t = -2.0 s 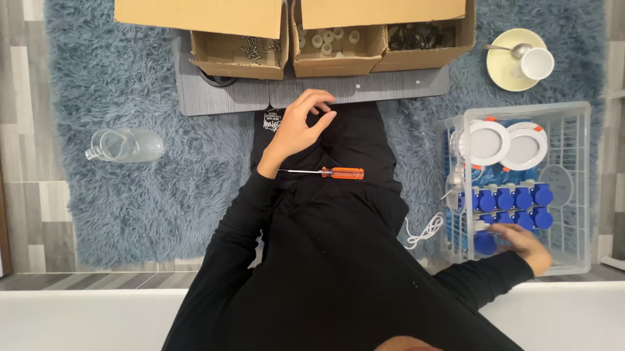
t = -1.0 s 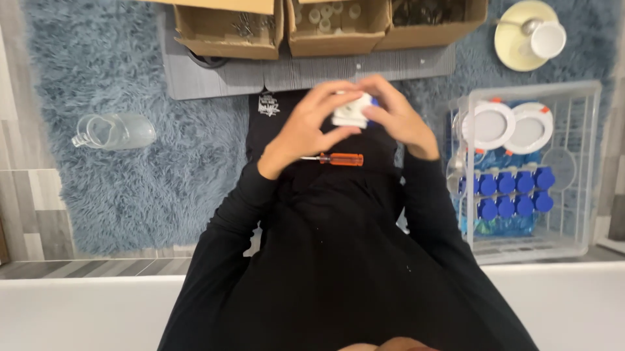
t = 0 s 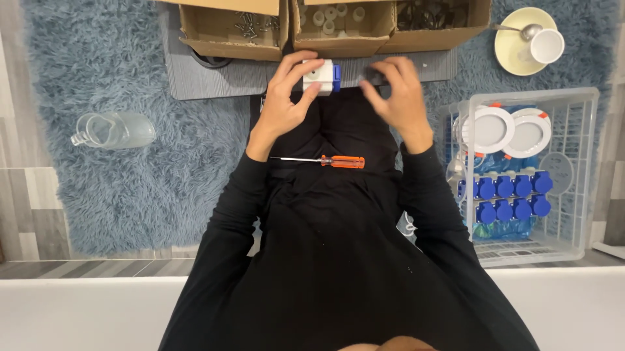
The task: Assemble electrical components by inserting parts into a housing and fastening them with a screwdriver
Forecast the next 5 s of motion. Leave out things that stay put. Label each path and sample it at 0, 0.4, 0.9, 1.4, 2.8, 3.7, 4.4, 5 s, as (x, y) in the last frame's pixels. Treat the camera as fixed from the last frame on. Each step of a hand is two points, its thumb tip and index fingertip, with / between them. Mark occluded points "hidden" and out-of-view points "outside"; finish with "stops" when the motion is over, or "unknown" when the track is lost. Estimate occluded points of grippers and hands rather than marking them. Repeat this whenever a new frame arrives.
orange-handled screwdriver: (331, 161) (331, 161) (331, 161) (331, 161) (331, 161) (331, 162) (398, 126) (426, 105)
left hand: (319, 86)/(322, 64) (319, 83)/(319, 72) (322, 85)/(328, 66) (331, 74)/(311, 72) (356, 27)/(345, 23) (336, 90)/(332, 77) stops
right hand: (364, 83)/(374, 67) (318, 98)/(325, 59) (322, 97)/(326, 58) (322, 97)/(327, 57) (320, 98)/(329, 57) (354, 174)/(351, 161) (429, 125)/(426, 119) (461, 106)/(459, 98)

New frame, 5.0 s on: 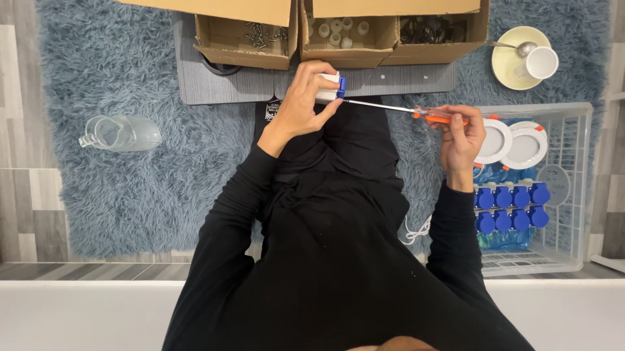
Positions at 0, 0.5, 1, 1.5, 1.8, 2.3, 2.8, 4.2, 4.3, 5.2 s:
right hand: (455, 116)/(454, 109) (453, 113)/(450, 106) (432, 121)/(437, 111) (434, 112)/(436, 104) (441, 104)/(427, 101) (439, 102)/(424, 97) (434, 107)/(426, 99) (445, 98)/(443, 92) (444, 104)/(449, 92) (445, 97)/(434, 93)

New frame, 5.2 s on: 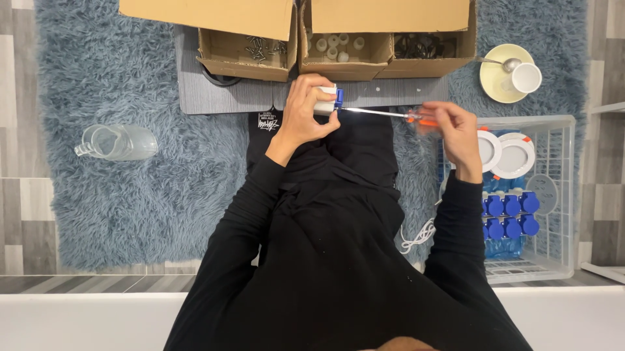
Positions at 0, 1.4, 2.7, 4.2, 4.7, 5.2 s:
left hand: (336, 109)/(333, 98) (343, 100)/(347, 94) (330, 111)/(339, 93) (339, 107)/(333, 107) stops
right hand: (436, 108)/(426, 103) (445, 117)/(443, 113) (448, 115)/(443, 108) (432, 116)/(424, 115) (433, 111)/(418, 117) (434, 110)/(416, 114)

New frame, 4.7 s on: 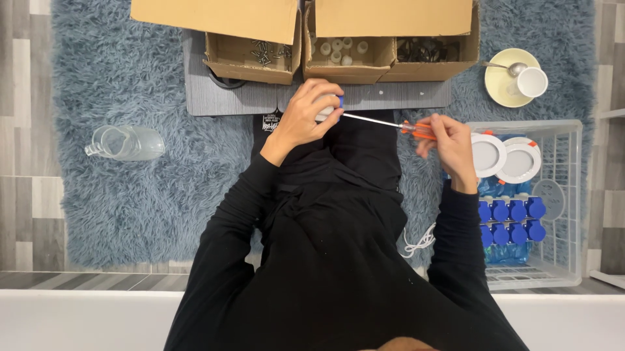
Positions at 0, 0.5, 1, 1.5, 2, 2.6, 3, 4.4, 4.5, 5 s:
right hand: (437, 115)/(421, 120) (437, 114)/(420, 117) (419, 130)/(425, 117) (427, 126)/(428, 119) (430, 124)/(429, 118) (429, 125)/(430, 117) (441, 116)/(423, 118) (433, 120)/(428, 115) (431, 124)/(431, 118) (432, 132)/(437, 125)

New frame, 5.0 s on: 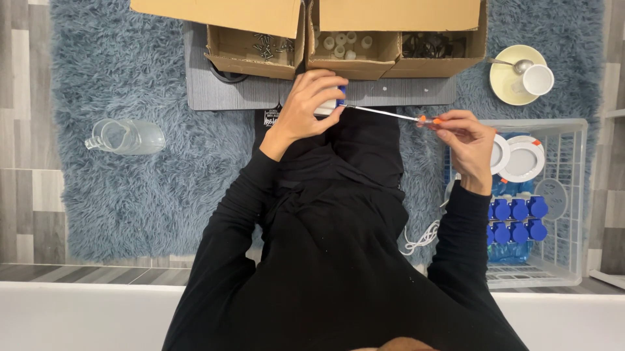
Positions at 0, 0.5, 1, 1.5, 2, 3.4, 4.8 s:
orange-handled screwdriver: (429, 122) (437, 121) (437, 116) (434, 117) (422, 120) stops
left hand: (343, 105)/(344, 98) (283, 59)/(289, 55) (336, 117)/(336, 79) (335, 117)/(340, 88) (342, 111)/(338, 101) (341, 110)/(342, 104) (334, 108)/(345, 98)
right hand: (437, 129)/(442, 121) (446, 132)/(453, 125) (450, 129)/(457, 112) (458, 118)/(457, 111) (449, 118)/(447, 112) (431, 122)/(433, 111) (430, 122)/(437, 111)

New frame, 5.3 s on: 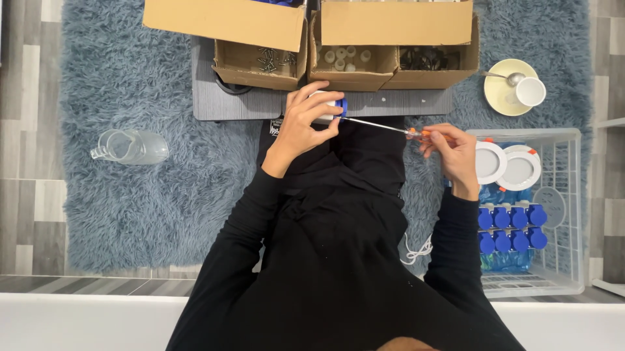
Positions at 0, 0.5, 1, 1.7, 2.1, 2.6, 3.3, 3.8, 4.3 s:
left hand: (338, 118)/(343, 111) (345, 114)/(349, 110) (267, 56)/(263, 55) (337, 123)/(336, 90) (335, 127)/(341, 108) (342, 126)/(340, 118) (341, 126)/(342, 118) (339, 125)/(342, 120) (334, 126)/(340, 120)
right hand: (434, 131)/(426, 127) (444, 133)/(434, 129) (447, 134)/(439, 130) (448, 135)/(442, 123) (450, 131)/(442, 124) (445, 131)/(438, 127) (434, 129)/(428, 125) (433, 127)/(419, 124) (420, 136)/(425, 124)

